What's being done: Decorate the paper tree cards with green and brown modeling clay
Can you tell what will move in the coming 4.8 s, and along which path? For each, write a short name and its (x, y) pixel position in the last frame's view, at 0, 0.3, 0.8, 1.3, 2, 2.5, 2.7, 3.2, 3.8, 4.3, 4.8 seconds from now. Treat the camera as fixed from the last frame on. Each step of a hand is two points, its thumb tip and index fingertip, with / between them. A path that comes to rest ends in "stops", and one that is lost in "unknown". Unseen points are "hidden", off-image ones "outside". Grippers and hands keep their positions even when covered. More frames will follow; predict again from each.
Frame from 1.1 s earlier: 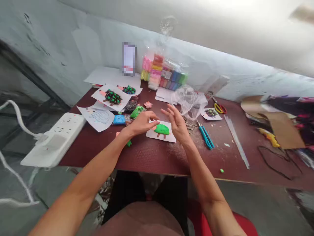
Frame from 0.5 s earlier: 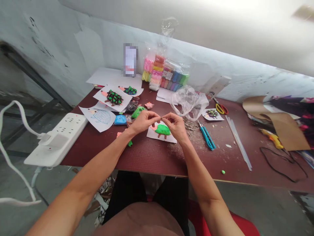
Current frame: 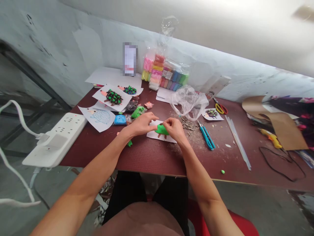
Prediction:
left hand: (156, 127)/(159, 120) (154, 128)/(157, 123) (154, 129)/(159, 125) (154, 130)/(159, 127) (154, 129)/(157, 127) (155, 129)/(159, 125) (155, 129)/(159, 125) (154, 129)/(158, 126) stops
right hand: (165, 123)/(163, 126) (164, 124)/(161, 127) (163, 124)/(161, 128) (161, 124)/(160, 127) (189, 124)/(187, 124) (188, 122)/(186, 123) (189, 123)/(188, 121) (164, 125)/(164, 128) (162, 125)/(160, 129) stops

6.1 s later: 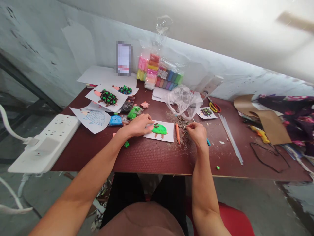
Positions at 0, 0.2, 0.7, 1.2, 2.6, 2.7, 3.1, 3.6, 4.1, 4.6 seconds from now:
dark sunflower seed: hidden hidden (183, 127) (164, 125) (157, 128) stops
right hand: (189, 128)/(186, 128) (185, 132)/(185, 133) (184, 127)/(182, 129) (165, 127)/(163, 128) (159, 128)/(157, 134) (159, 128)/(157, 134) (159, 126)/(159, 132) (189, 130)/(188, 130) (187, 129)/(185, 131) (161, 130)/(160, 135)

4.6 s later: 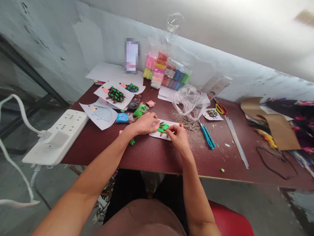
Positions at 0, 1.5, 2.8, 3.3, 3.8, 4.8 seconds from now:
right hand: (166, 129)/(165, 134) (162, 129)/(161, 135) (188, 127)/(186, 126) (186, 124)/(184, 126) (188, 126)/(188, 126) (179, 125)/(177, 126)

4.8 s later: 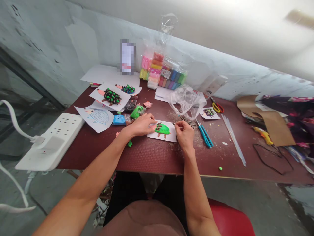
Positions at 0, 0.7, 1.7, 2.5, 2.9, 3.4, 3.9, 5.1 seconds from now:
dark sunflower seed: (174, 123) (170, 125) (159, 131) (159, 131) (159, 131) (158, 131) (158, 131) hidden
right hand: (176, 125)/(174, 126) (172, 126)/(170, 126) (160, 130)/(158, 134) (160, 130)/(158, 135) (160, 130)/(158, 135) (184, 124)/(181, 125) (183, 117)/(181, 119) (167, 121)/(166, 122)

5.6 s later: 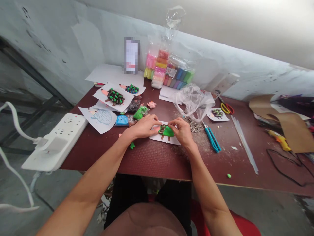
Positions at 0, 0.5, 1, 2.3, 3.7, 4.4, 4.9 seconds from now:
right hand: (169, 125)/(167, 126) (169, 125)/(166, 127) (168, 125)/(165, 127) (187, 122)/(185, 123) (171, 128)/(169, 129) (168, 127)/(167, 129) (168, 126)/(166, 130)

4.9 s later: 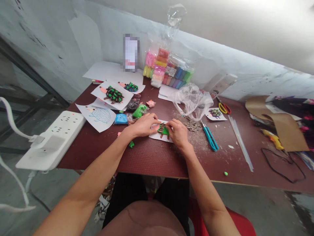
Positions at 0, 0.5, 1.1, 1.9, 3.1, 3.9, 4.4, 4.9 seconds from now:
dark sunflower seed: hidden hidden hidden (181, 121) (172, 127) (166, 127) stops
right hand: (167, 125)/(165, 128) (172, 124)/(170, 125) (187, 124)/(184, 125) (182, 122)/(180, 122) (172, 127)/(173, 128) (168, 128)/(166, 130) (167, 128)/(166, 131) (180, 124)/(178, 125)

